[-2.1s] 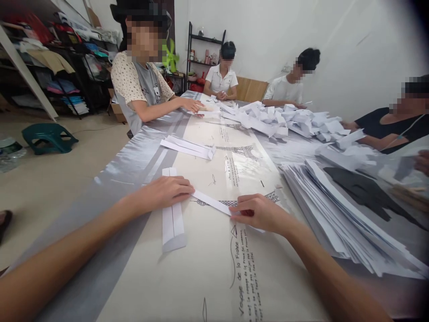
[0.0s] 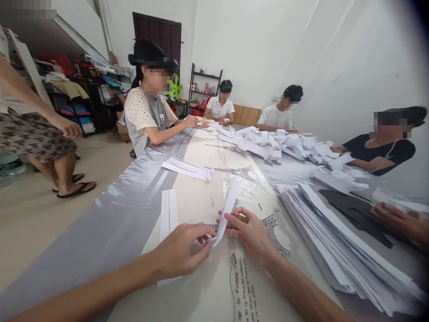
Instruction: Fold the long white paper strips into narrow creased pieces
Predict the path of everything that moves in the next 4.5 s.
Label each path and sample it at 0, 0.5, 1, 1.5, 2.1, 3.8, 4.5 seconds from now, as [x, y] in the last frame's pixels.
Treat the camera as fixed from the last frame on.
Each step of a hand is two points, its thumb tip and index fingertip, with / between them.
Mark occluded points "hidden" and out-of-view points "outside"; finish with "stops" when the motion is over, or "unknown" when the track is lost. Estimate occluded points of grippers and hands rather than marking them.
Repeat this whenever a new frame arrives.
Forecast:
long folded white paper strip: [227, 208] [225, 206] [223, 206] [224, 213] [219, 218] [218, 227] [217, 219]
left hand: [212, 246]/[220, 244] [215, 241]/[212, 229] [212, 240]/[215, 225] [216, 245]/[217, 219] [213, 246]/[218, 242] [209, 278]/[214, 279] [209, 253]/[212, 248]
right hand: [228, 213]/[237, 219] [224, 215]/[236, 220] [226, 212]/[222, 214] [223, 216]/[218, 219] [219, 225]/[225, 200] [217, 223]/[213, 204] [223, 256]/[216, 242]

